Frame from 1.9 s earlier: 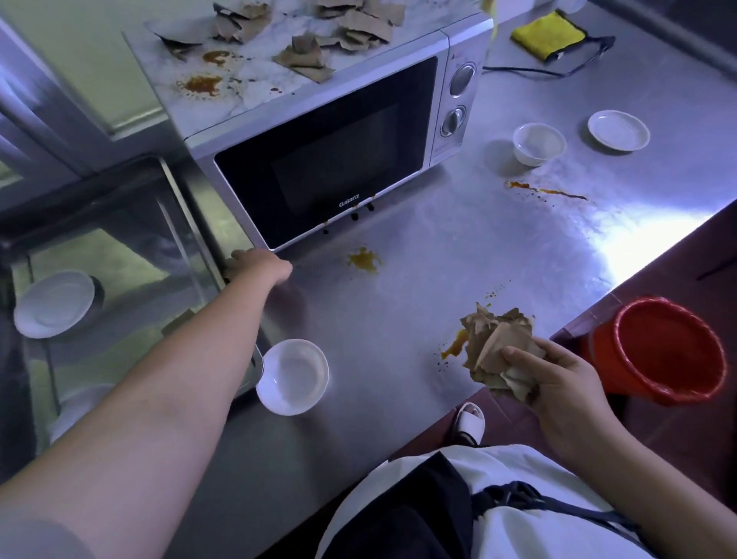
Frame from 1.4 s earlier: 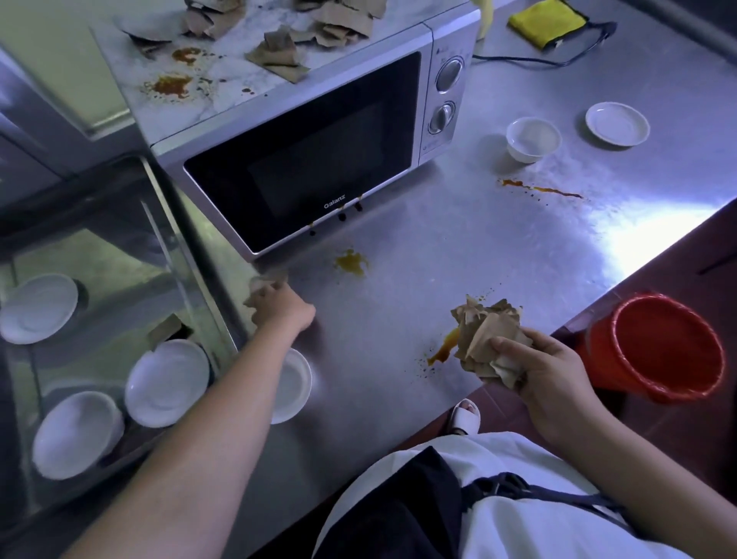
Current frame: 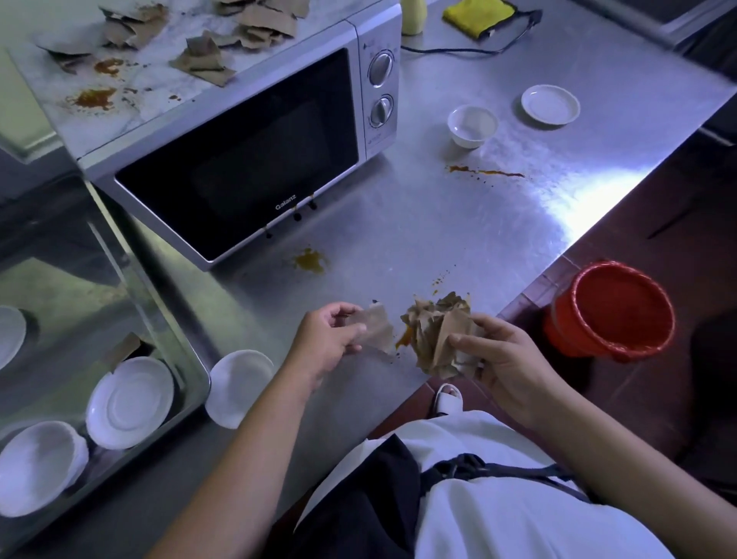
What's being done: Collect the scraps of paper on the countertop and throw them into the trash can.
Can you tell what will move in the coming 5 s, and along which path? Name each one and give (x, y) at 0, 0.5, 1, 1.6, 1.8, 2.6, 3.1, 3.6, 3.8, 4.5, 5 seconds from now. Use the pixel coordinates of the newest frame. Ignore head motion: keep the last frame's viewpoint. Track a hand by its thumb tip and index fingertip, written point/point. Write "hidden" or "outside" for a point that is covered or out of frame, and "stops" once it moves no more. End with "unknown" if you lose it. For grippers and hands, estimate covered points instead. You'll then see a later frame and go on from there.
large bunch of brown paper scraps: (441, 335) (417, 344) (425, 342) (429, 317) (427, 310) (318, 338) (257, 400) (276, 423) (301, 428) (389, 357) (549, 294)
torn brown paper scrap: (372, 327) (322, 346) (322, 346) (359, 319) (460, 249) hidden hidden hidden hidden hidden hidden
small folded brown paper scrap: (124, 349) (124, 349) (124, 349) (124, 349) (124, 349) (124, 349) (124, 349) (132, 338) (144, 343) (271, 341) hidden
left hand: (362, 331)/(364, 315) (356, 310)/(363, 302) (329, 348)/(317, 323) (320, 334)/(322, 332) (366, 321)/(366, 313) (325, 344)/(306, 327) (207, 410)/(215, 378) (138, 349)/(127, 345) (136, 352)/(129, 351) (261, 359)/(266, 347) (512, 297)/(555, 272)
right hand: (451, 343)/(443, 324) (433, 357)/(425, 330) (435, 351)/(431, 333) (434, 318)/(432, 302) (440, 311)/(434, 294) (331, 341)/(325, 325) (250, 408)/(241, 393) (262, 438)/(261, 413) (284, 446)/(287, 418) (390, 368)/(378, 341) (594, 303)/(561, 282)

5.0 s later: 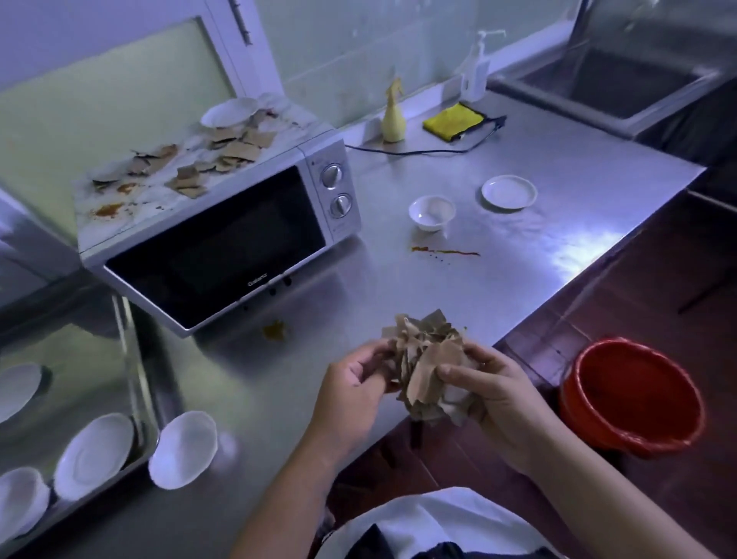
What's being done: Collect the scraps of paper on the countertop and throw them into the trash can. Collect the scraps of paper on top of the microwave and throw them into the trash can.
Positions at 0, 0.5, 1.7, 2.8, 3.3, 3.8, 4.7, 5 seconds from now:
large bunch of brown paper scraps: (427, 367) (598, 353) (636, 382) (696, 330) hidden hidden hidden hidden
left hand: (391, 368)/(414, 346) (564, 346)/(587, 334) (632, 378)/(636, 373) (694, 343)/(701, 342) (639, 295)/(646, 291) (498, 340)/(503, 331) (246, 258)/(247, 245) (240, 238)/(238, 226)
right hand: (437, 376)/(428, 355) (623, 355)/(609, 333) (644, 387)/(647, 383) outside/(736, 349) outside/(731, 295) (587, 296)/(576, 300) (322, 187)/(315, 182) (249, 148)/(249, 135)

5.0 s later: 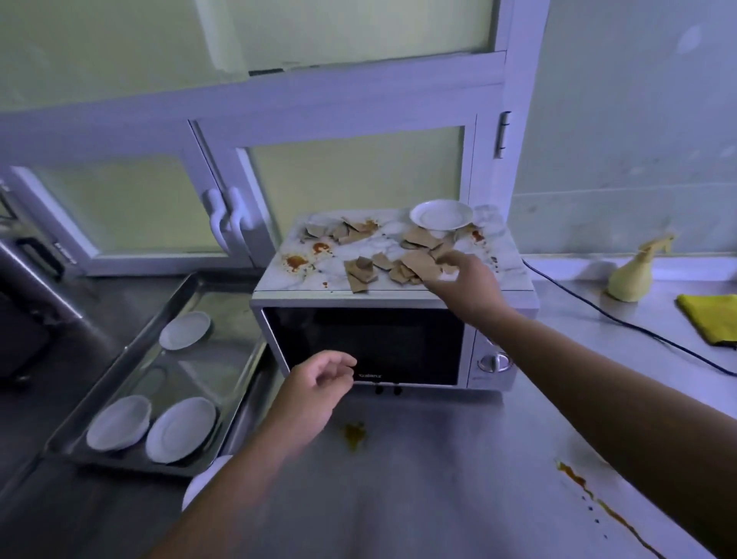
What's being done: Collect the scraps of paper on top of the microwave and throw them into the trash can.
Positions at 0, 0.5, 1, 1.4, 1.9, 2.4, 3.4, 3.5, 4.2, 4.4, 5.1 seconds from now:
stack of brown paper scraps: (420, 265) (418, 263) (449, 246) (453, 245) (435, 265) (412, 270) (407, 263) (413, 261) (378, 484) (388, 511) (363, 508)
left hand: (351, 378)/(359, 362) (341, 335)/(358, 325) (358, 269)/(367, 242) (358, 262)/(354, 262) (348, 269)/(357, 254) (359, 271)/(373, 269) (358, 267)/(368, 262) (358, 261)/(364, 258) (379, 481)/(380, 476) (367, 509)/(390, 502) (356, 484)/(375, 479)
right hand: (424, 279)/(435, 261) (426, 269)/(421, 272) (451, 248)/(448, 252) (461, 245)/(459, 241) (433, 274)/(428, 258) (401, 267)/(399, 250) (412, 274)/(409, 266) (415, 274)/(410, 262) (391, 492)/(395, 485) (410, 512)/(413, 509) (393, 507)/(383, 506)

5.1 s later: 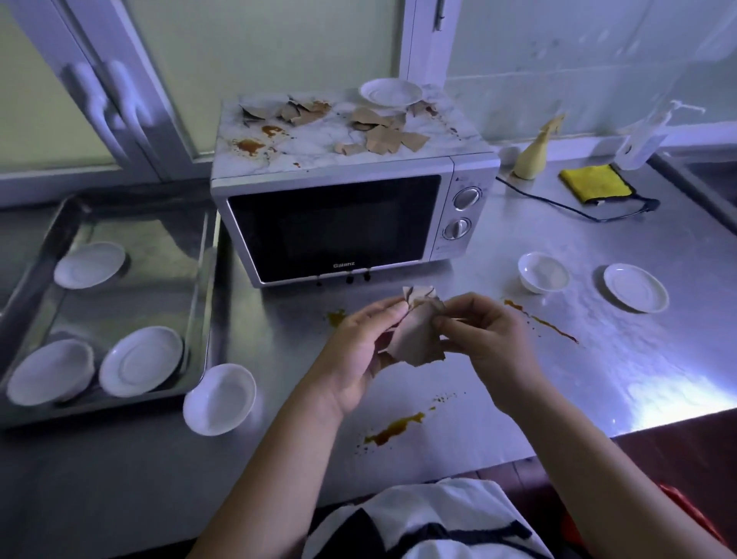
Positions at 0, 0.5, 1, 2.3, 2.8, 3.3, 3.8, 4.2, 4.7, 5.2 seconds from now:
stack of brown paper scraps: (417, 328) (454, 295) (520, 246) (551, 276) (555, 281) (564, 294) (559, 200) (523, 185) (476, 180) (437, 114)
bunch of flat brown paper scraps: (385, 139) (385, 139) (385, 139) (384, 147) (394, 121) (412, 148) (441, 151) (489, 180) hidden hidden
left hand: (412, 308)/(422, 305) (450, 294)/(445, 272) (398, 183)/(392, 160) (408, 142)/(390, 139) (405, 135)/(391, 104) (419, 155)/(412, 144) (447, 157)/(445, 141) (501, 196)/(508, 182) (467, 191)/(461, 173) (374, 133)/(366, 99)
right hand: (437, 324)/(436, 320) (465, 287)/(453, 281) (523, 245)/(513, 245) (552, 277)/(541, 276) (555, 282)/(545, 277) (561, 295)/(559, 288) (572, 197)/(547, 202) (526, 184)/(529, 174) (485, 177)/(469, 173) (436, 111)/(440, 114)

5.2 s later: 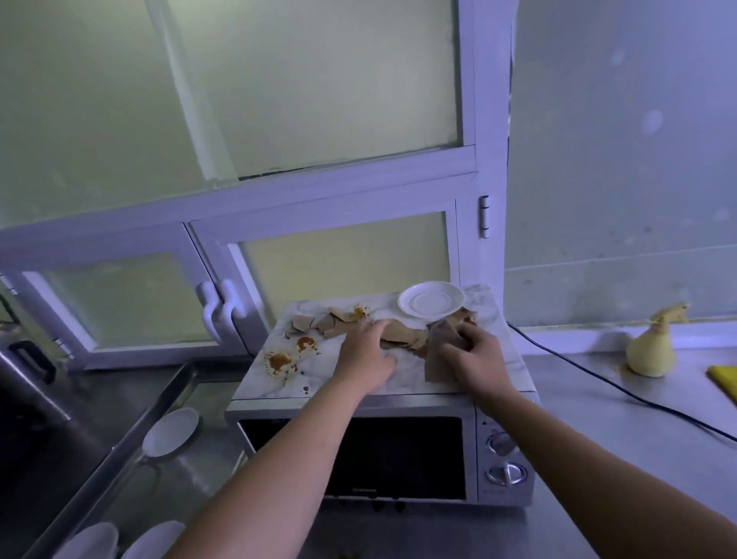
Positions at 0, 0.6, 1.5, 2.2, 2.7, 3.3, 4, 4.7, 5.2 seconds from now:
stack of brown paper scraps: (446, 350) (451, 345) (457, 337) (456, 339) (457, 350) (451, 345) (470, 349) stops
wide brown paper scraps: (402, 334) (414, 342) (396, 370) (432, 337) hidden hidden hidden hidden hidden
creased brown paper scrap: hidden hidden (434, 380) (434, 380) (427, 395) (432, 346) hidden hidden hidden
stained brown paper scrap: (463, 316) (463, 316) (463, 316) (463, 316) (463, 316) (463, 316) (463, 316) (454, 322) (422, 346)
left hand: (389, 356)/(387, 319) (404, 355)/(406, 340) (385, 376)/(367, 391) (437, 360)/(444, 338) (415, 390)/(428, 384) (434, 341)/(439, 336) (460, 319)/(458, 324) (455, 335)/(449, 347) (418, 358)/(410, 340)
right hand: (443, 348)/(449, 350) (453, 347)/(448, 343) (456, 336)/(445, 326) (456, 335)/(440, 320) (451, 348)/(433, 337) (450, 341)/(437, 330) (466, 341)/(450, 325) (462, 339)/(444, 320) (468, 341)/(454, 329)

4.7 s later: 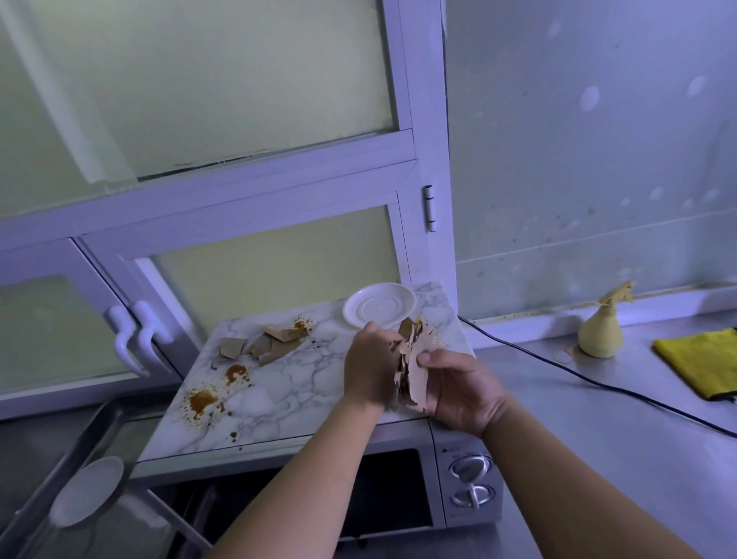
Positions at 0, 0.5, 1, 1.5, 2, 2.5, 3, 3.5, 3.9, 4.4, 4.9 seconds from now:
stack of brown paper scraps: (416, 369) (417, 369) (415, 359) (404, 360) (411, 360) (409, 362) (401, 360) (360, 398) (329, 426) (353, 397) (346, 398)
stained brown paper scrap: (405, 331) (371, 362) (344, 346) (389, 346) hidden hidden hidden hidden hidden hidden hidden
overlapping brown paper scraps: (276, 343) (276, 343) (276, 343) (276, 343) (276, 343) (286, 341) (283, 331) (317, 395) (294, 427) hidden hidden
small brown paper scraps: hidden hidden hidden hidden hidden hidden hidden (264, 348) (264, 348) (264, 348) (279, 342)
left hand: (406, 347)/(401, 362) (366, 378)/(356, 360) (335, 363)/(327, 348) (376, 364)/(372, 349) (325, 347)/(330, 340) (287, 330)/(258, 336) (274, 325)/(274, 320) (312, 391)/(296, 382) (305, 398)/(306, 393) (247, 362)/(255, 356) (278, 345)/(271, 330)
right hand: (411, 360)/(389, 339) (417, 364)/(401, 349) (414, 350)/(400, 335) (408, 348)/(389, 335) (412, 348)/(399, 327) (410, 353)/(398, 336) (405, 356)/(379, 345) (367, 403)/(369, 395) (336, 418)/(318, 414) (359, 397)/(349, 374) (347, 398)/(342, 382)

